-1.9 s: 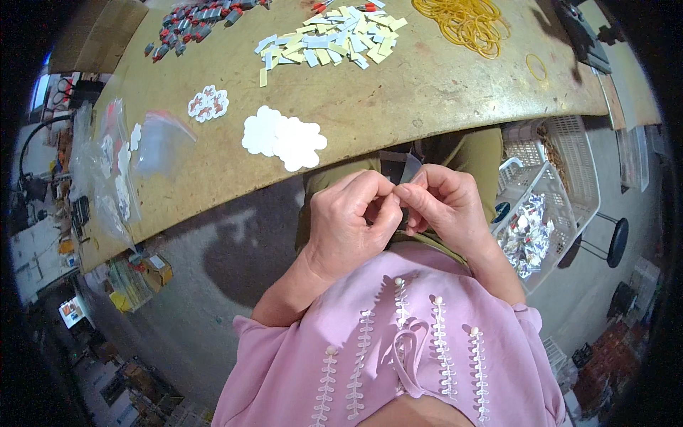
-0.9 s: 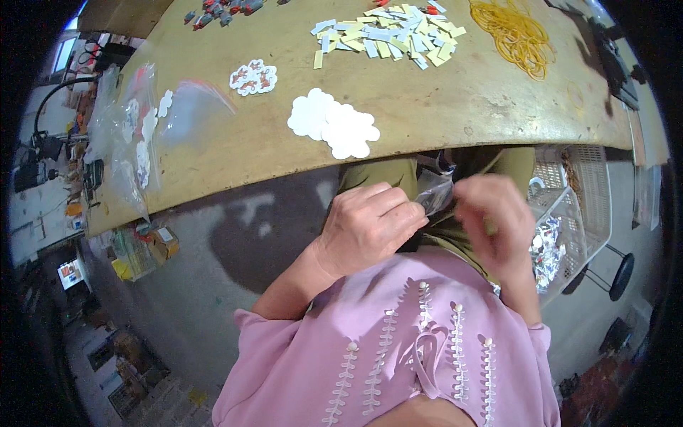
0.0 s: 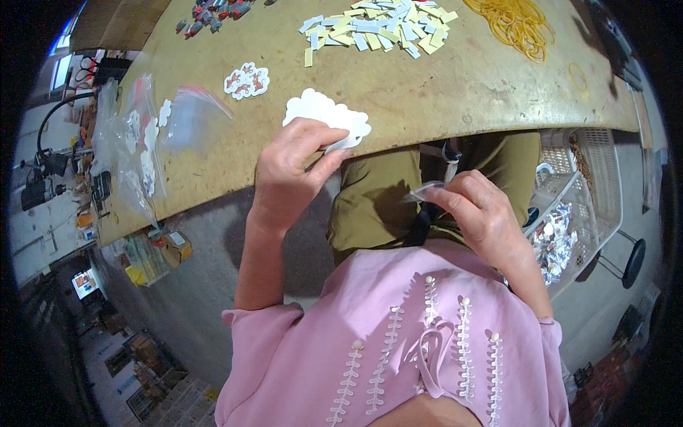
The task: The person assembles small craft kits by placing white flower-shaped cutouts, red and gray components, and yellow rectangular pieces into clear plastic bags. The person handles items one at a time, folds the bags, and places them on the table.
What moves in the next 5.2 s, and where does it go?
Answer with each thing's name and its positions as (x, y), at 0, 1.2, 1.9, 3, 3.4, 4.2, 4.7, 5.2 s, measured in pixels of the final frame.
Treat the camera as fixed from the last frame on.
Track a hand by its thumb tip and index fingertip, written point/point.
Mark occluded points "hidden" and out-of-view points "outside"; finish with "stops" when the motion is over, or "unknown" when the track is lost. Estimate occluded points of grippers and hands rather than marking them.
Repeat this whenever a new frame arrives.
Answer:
small clear zip bag: (426, 193) (421, 188) (418, 180) (414, 216) (411, 218) (434, 188) (423, 187) (423, 187)
white flower-shaped cutout: (339, 130) (422, 204) (420, 190) (412, 221) (408, 222) hidden hidden hidden
left hand: (342, 153)/(340, 134) (399, 230)/(408, 208) (387, 197)/(395, 190) (396, 222)/(403, 209) (402, 215)/(405, 209) (244, 94)/(238, 80) (256, 91)/(247, 78) (248, 89)/(246, 85)
right hand: (446, 213)/(436, 196) (437, 210)/(436, 196) (431, 210)/(431, 197) (428, 235)/(423, 216) (428, 236)/(423, 216) (453, 203)/(446, 192) (442, 204)/(434, 193) (443, 204)/(435, 193)

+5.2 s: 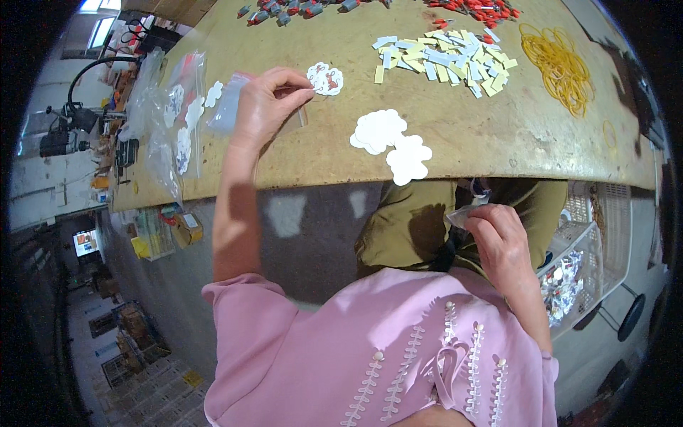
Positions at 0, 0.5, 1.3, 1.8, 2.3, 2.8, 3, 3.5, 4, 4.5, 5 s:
small clear zip bag: (460, 217) (461, 208) (459, 212) (457, 214) (459, 213) (466, 207) (464, 200) (465, 207) (469, 209) (497, 195) (495, 207)
small red-printed cutout: (299, 89) (277, 114) hidden hidden hidden hidden hidden hidden hidden hidden hidden
yellow rectangular piece: (379, 74) (379, 74) (379, 74) (361, 65) (365, 70) (370, 75) (470, 190) hidden hidden hidden hidden
gray component with red tip: hidden hidden hidden hidden hidden hidden hidden hidden (350, 7) (492, 189) hidden
red-handled pin: hidden hidden hidden hidden hidden hidden hidden hidden hidden (468, 24) (436, 10)
left hand: (310, 89)/(307, 85) (295, 94)/(302, 88) (449, 218)/(452, 210) (359, 66)/(345, 62) (379, 56)/(367, 55) (370, 82)/(361, 74) (456, 193)/(460, 178) (397, 116)/(396, 109) (360, 6)/(349, 0) (489, 189)/(501, 176) (432, 15)/(426, 10)
right hand: (475, 235)/(470, 224) (470, 234)/(472, 218) (459, 242)/(459, 225) (469, 240)/(467, 225) (471, 240)/(468, 223) (475, 234)/(476, 218) (470, 234)/(475, 216) (474, 237)/(476, 216) (480, 238)/(480, 220) (488, 219)/(487, 200) (504, 227)/(503, 212)

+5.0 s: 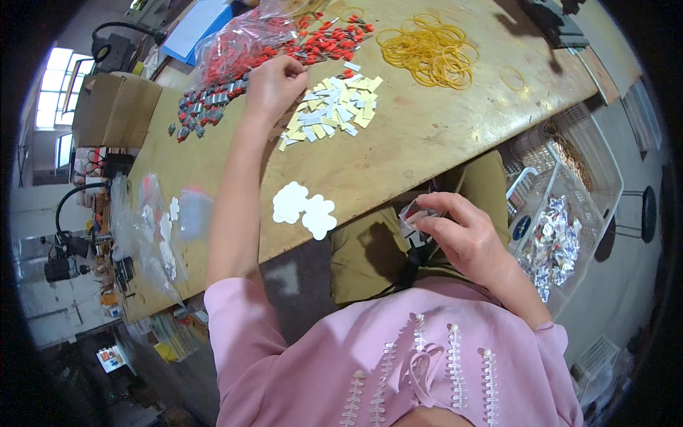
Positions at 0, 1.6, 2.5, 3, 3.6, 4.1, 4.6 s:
small clear zip bag: (414, 220) (435, 208) (423, 228) (403, 235) (407, 230) (407, 243) (413, 238)
yellow rubber band: hidden (403, 56) (430, 206) (409, 230) hidden hidden (420, 233)
left hand: (304, 75)/(298, 72) (402, 51)/(400, 49) (412, 222)/(421, 216) (386, 254)/(391, 243) (396, 241)/(394, 229) (397, 235)/(399, 233) (399, 232)/(396, 230)
right hand: (433, 233)/(422, 222) (449, 226)/(444, 218) (432, 232)/(427, 221) (417, 249)/(412, 239) (419, 235)/(414, 229) (417, 239)/(414, 228) (428, 222)/(424, 219)

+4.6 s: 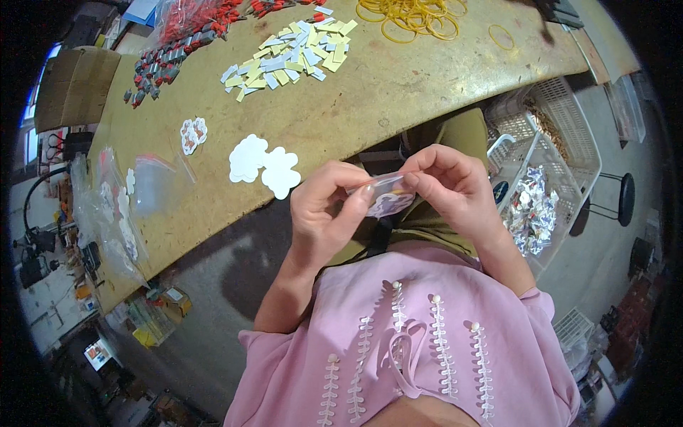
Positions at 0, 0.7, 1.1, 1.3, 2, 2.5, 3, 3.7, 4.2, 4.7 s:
small clear zip bag: (387, 195) (515, 191) hidden hidden hidden hidden hidden hidden hidden hidden
small clear zip bag: hidden hidden hidden hidden (362, 209) (379, 172) (379, 181) (367, 210) (366, 194) (353, 195)
white flower-shaped cutout: hidden hidden hidden hidden hidden hidden hidden (245, 136) (281, 155) (336, 210)
white flower-shaped cutout: (281, 172) (274, 170) (264, 164) (247, 152) stops
stack of white flower cutouts: (248, 158) (248, 158) (243, 154) (224, 136) stops
left hand: (371, 189)/(368, 185) (315, 194)/(304, 178) (286, 181)/(282, 168) (229, 161)/(214, 150) (336, 222)/(329, 223) (371, 203)/(362, 198) (368, 213)/(369, 206) (300, 189)/(270, 147) (270, 167)/(269, 156) (337, 214)/(329, 205)
right hand: (405, 178)/(400, 174) (530, 176)/(526, 174) (515, 186)/(514, 181) (496, 166)/(495, 159) (363, 212)/(357, 215) (370, 189)/(375, 204) (388, 179)/(390, 202) (395, 219)/(381, 210) (391, 208)/(379, 198) (373, 216)/(366, 205)

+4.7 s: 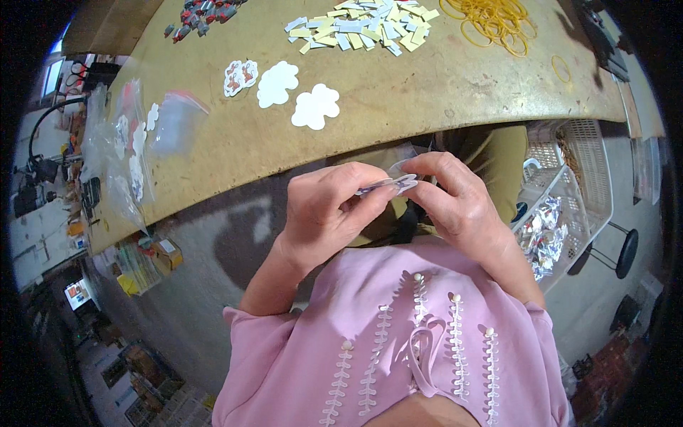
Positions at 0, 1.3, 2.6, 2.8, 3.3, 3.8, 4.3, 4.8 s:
small clear zip bag: (401, 176) (402, 206) (399, 170) (402, 175) (410, 169) (407, 183) (407, 180) (412, 175)
white flower-shaped cutout: (386, 186) (402, 209) hidden hidden hidden hidden hidden hidden
small red-printed cutout: hidden hidden (354, 141) (395, 174) hidden hidden hidden hidden
yellow rectangular piece: hidden hidden hidden hidden hidden (323, 34) (325, 43) (318, 50)
left hand: (386, 191)/(382, 179) (387, 207)/(382, 201) (315, 137)/(316, 134) (373, 172)/(374, 172) (392, 197)/(393, 187) (324, 38)/(317, 30) (322, 48)/(319, 42) (315, 50)/(308, 45)
right hand: (416, 202)/(414, 189) (414, 203)/(407, 192) (415, 196)/(413, 179) (410, 202)/(409, 184) (414, 203)/(415, 186) (427, 198)/(426, 186) (427, 193)/(428, 181) (432, 191)/(431, 178)

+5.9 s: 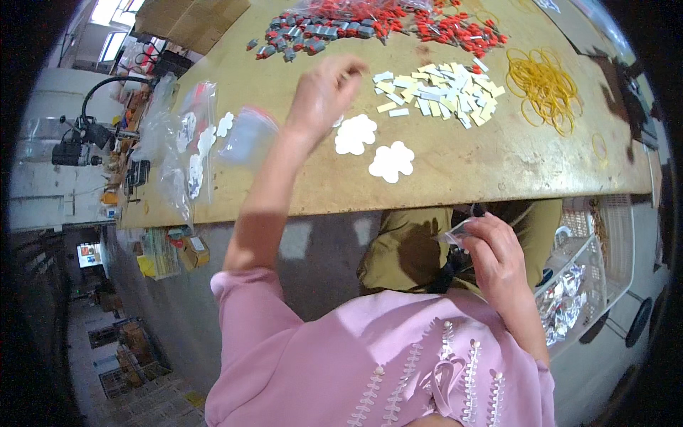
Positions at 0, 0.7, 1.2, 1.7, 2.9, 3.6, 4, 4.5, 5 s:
small clear zip bag: (458, 234) (469, 218) (477, 227) (499, 221) (492, 222) (465, 246) (473, 233) (484, 230) (489, 230)
gray component with red tip: hidden (466, 211) (483, 223) (505, 217) hidden hidden hidden hidden hidden
red-handled pin: hidden hidden (483, 77) (505, 117) hidden hidden hidden hidden hidden
yellow rubber band: hidden hidden hidden hidden (548, 201) (505, 218) (477, 227) (490, 225) (502, 222)
left hand: (356, 79)/(356, 68) (453, 210)/(465, 185) (479, 83)/(481, 76) (502, 121)/(506, 106) (524, 194)/(527, 186) (438, 252)/(451, 240) (469, 240)/(472, 222) (478, 225)/(479, 221) (473, 222)/(471, 221)
right hand: (468, 252)/(469, 240) (464, 241)/(469, 225) (484, 246)/(487, 236) (506, 241)/(511, 230) (502, 238)/(507, 226) (473, 260)/(476, 248) (485, 246)/(487, 237) (479, 243)/(482, 233) (503, 234)/(508, 220)

